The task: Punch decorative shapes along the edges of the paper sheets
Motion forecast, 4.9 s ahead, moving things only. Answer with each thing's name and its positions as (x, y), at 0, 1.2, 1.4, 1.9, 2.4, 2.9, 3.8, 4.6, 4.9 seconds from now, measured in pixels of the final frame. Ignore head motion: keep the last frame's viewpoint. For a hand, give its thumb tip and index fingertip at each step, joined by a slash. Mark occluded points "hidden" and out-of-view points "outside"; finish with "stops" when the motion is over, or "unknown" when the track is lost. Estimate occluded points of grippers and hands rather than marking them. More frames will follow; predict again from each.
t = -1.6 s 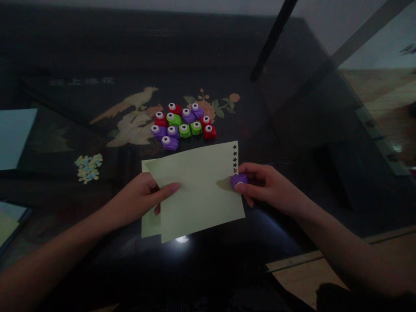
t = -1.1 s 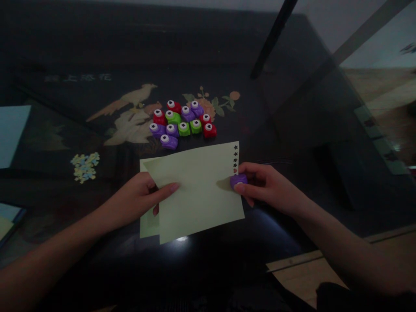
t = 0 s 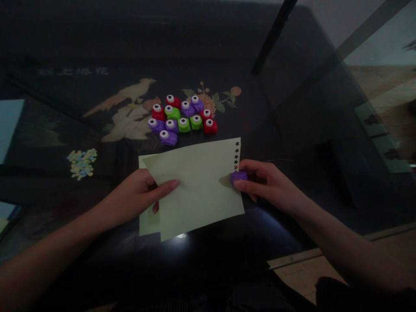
purple craft punch: (239, 179) (238, 177) (238, 177) (237, 179) (241, 177) (249, 172) (249, 163) (261, 113) (243, 97)
light green paper sheet: (200, 187) (198, 180) (198, 179) (197, 182) (195, 179) (194, 177) (187, 169) (198, 180) (199, 182)
left hand: (180, 185)/(176, 194) (182, 191)/(180, 190) (181, 188)/(181, 188) (181, 184)/(180, 187) (179, 180)/(180, 185) (177, 178)/(178, 183) (172, 175)/(175, 170) (182, 184)/(184, 177) (183, 184)/(187, 176)
right hand: (232, 185)/(233, 183) (230, 184)/(232, 178) (229, 184)/(230, 178) (230, 187)/(230, 181) (235, 185)/(232, 175) (244, 177)/(242, 166) (249, 168)/(240, 158) (255, 123)/(255, 111) (240, 96)/(241, 90)

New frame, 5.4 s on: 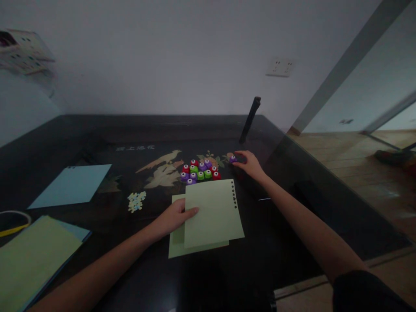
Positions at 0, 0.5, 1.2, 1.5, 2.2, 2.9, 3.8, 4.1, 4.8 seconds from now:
light green paper sheet: (212, 211) (213, 207) (259, 198) (270, 205) (264, 207) stops
left hand: (202, 210)/(204, 209) (203, 212)/(204, 211) (232, 183)/(235, 180) (243, 188)/(246, 186) (238, 191)/(240, 187) (228, 174)/(231, 171) (189, 187)/(192, 177) (189, 187)/(192, 179) (192, 188)/(191, 181)
right hand: (233, 163)/(233, 155) (241, 227)/(241, 210) (284, 220)/(283, 211) (296, 224)/(295, 214) (290, 219)/(290, 216) (294, 219)/(292, 216) (227, 208)/(224, 212) stops

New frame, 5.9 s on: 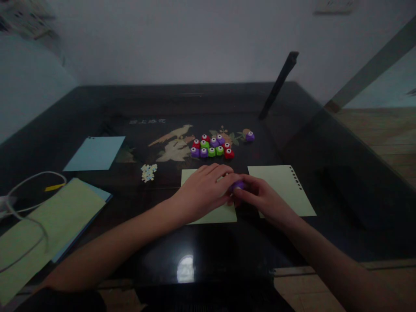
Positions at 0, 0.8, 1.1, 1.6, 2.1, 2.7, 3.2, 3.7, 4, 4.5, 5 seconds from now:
purple craft punch: (237, 186) (250, 175) (249, 174) (251, 171) (258, 177) (254, 189) stops
light green paper sheet: (211, 206) (207, 198) (207, 197) (204, 198) (215, 191) (216, 193) stops
left hand: (230, 192)/(238, 178) (219, 186)/(217, 166) (220, 186)/(219, 169) (214, 178)/(212, 176) (225, 166)/(212, 171) stops
right hand: (230, 191)/(229, 187) (244, 176)/(242, 172) (244, 175)/(243, 171) (245, 176)/(245, 166) (257, 180)/(252, 172) (254, 189)/(247, 187) (252, 193)/(246, 187) stops

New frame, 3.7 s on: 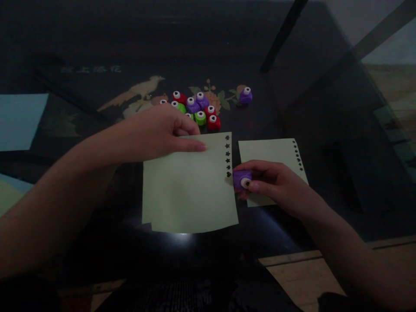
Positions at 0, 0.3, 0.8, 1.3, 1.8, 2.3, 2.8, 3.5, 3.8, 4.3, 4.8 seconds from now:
light green paper sheet: (190, 181) (189, 184) (188, 184) (189, 184) (195, 183) (196, 182) (196, 183) (196, 183) (195, 183) (197, 181) (199, 179)
left hand: (203, 146)/(187, 152) (204, 148)/(188, 154) (203, 147)/(187, 154) (203, 148)/(187, 153) (211, 149)/(200, 151) (214, 149)/(204, 153) (215, 150)/(204, 152) (216, 149)/(204, 152) (216, 150)/(204, 152) (216, 146)/(204, 151) (216, 146)/(204, 150)
right hand: (239, 185)/(232, 176) (238, 185)/(232, 175) (240, 185)/(231, 176) (239, 185)/(232, 176) (233, 186)/(231, 179) (232, 187)/(229, 175) (231, 186)/(230, 177) (229, 185)/(231, 177) (229, 186)/(230, 178) (230, 184)/(232, 178) (233, 182)/(234, 176)

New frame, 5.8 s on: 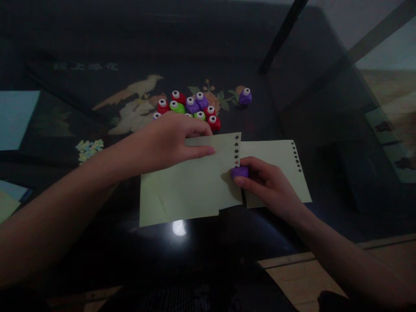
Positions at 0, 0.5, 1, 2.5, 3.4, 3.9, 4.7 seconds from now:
purple craft punch: (240, 173) (239, 174) (243, 173) (246, 107) (239, 104) stops
light green paper sheet: (199, 176) (193, 177) (187, 177) (174, 197) (176, 195) (179, 194) (250, 162)
left hand: (215, 150)/(207, 148) (211, 150)/(205, 151) (204, 147)/(197, 147) (200, 167)/(200, 165) (201, 165)/(200, 163) (198, 162)/(195, 158) (214, 126)/(211, 131)
right hand: (233, 179)/(232, 171) (232, 183)/(232, 169) (238, 181)/(235, 164) (243, 112)/(246, 104) (238, 106)/(237, 92) (247, 98)/(246, 89) (282, 164)/(283, 149)

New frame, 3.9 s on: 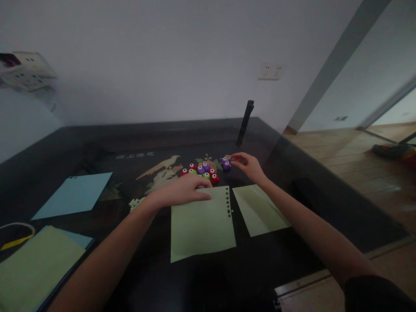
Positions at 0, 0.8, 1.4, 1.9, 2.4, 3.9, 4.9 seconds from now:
light green paper sheet: (202, 220) (239, 196) (265, 206) (262, 207) (262, 208) (259, 203) (263, 203)
left hand: (211, 198)/(209, 197) (217, 178)/(215, 181) (240, 188)/(239, 186) (238, 188)/(237, 187) (237, 189)/(237, 186) (267, 229)/(270, 226) (181, 210)/(179, 193)
right hand: (231, 163)/(229, 158) (256, 194)/(257, 187) (278, 199)/(277, 190) (275, 202)/(275, 193) (275, 202)/(274, 192) (275, 204)/(269, 195) (211, 206)/(209, 187)

